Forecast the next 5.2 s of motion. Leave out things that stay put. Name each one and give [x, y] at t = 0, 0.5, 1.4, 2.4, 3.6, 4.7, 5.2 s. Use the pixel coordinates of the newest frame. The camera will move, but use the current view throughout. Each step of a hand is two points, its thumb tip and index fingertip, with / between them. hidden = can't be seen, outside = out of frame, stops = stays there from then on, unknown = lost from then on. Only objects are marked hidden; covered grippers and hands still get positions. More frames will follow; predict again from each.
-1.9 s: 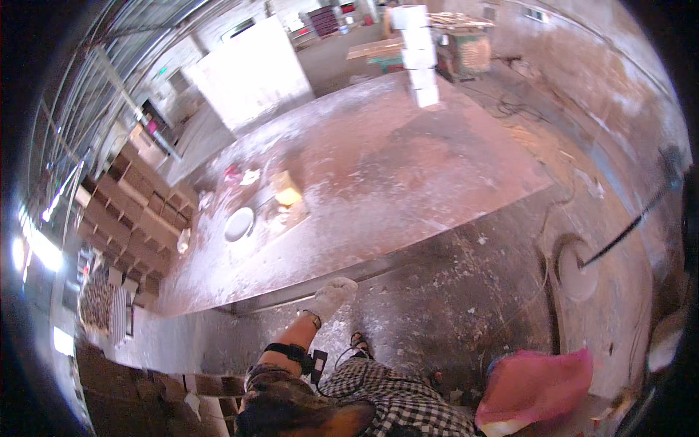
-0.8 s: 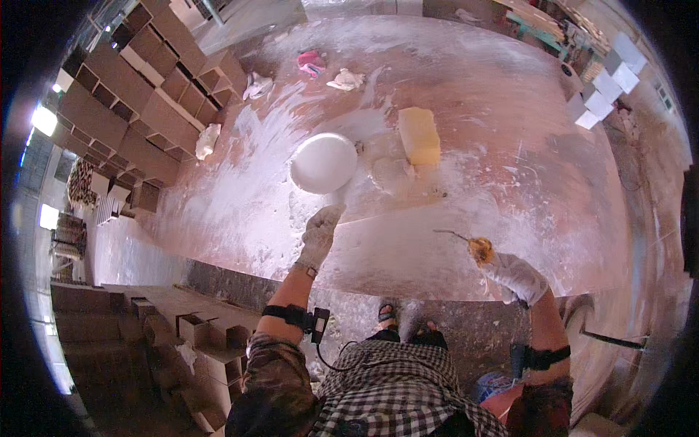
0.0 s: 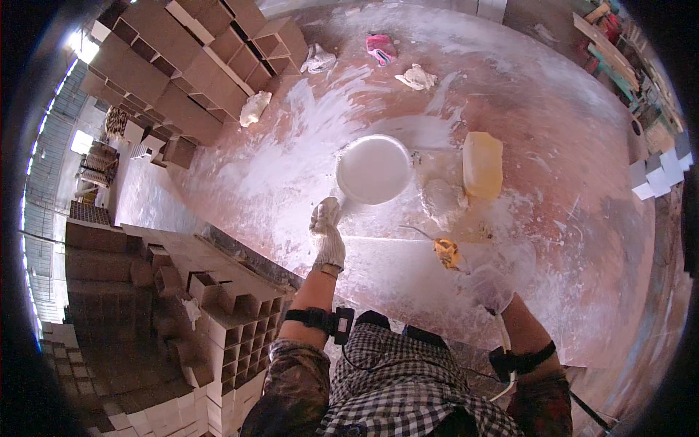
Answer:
yellow air blow gun: [447, 252] [393, 260] [399, 294] [408, 278] [347, 232] [434, 342] [530, 224]
left hand: [322, 206]/[325, 201] [308, 205]/[314, 201] [302, 243]/[308, 237] [367, 315]/[368, 288] [227, 247]/[213, 245] [376, 260]/[392, 240] [351, 224]/[355, 202]
right hand: [457, 282]/[462, 285] [405, 286]/[417, 292] [410, 320]/[416, 318] [418, 306]/[418, 301] [344, 253]/[353, 263] [419, 356]/[426, 346] [517, 247]/[523, 247]

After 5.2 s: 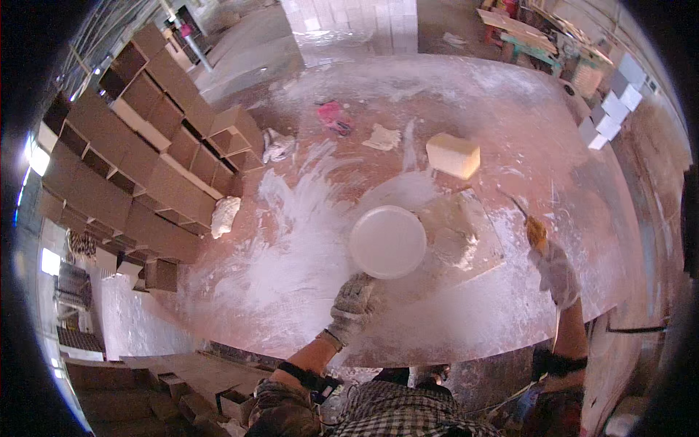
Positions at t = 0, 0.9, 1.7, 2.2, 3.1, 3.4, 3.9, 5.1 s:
yellow air blow gun: [535, 232] [376, 185] [362, 250] [351, 317] outside outside hidden hidden
left hand: [377, 299]/[374, 278] [331, 283]/[324, 265] [280, 262]/[265, 248] [268, 270]/[253, 258] [316, 289]/[314, 284] [494, 351]/[495, 346] [528, 429]/[529, 426] [471, 376]/[472, 370]
right hand: [534, 255]/[536, 251] [384, 207]/[386, 204] [387, 270]/[381, 269] [386, 321]/[382, 319] outside/[520, 436] outside unknown

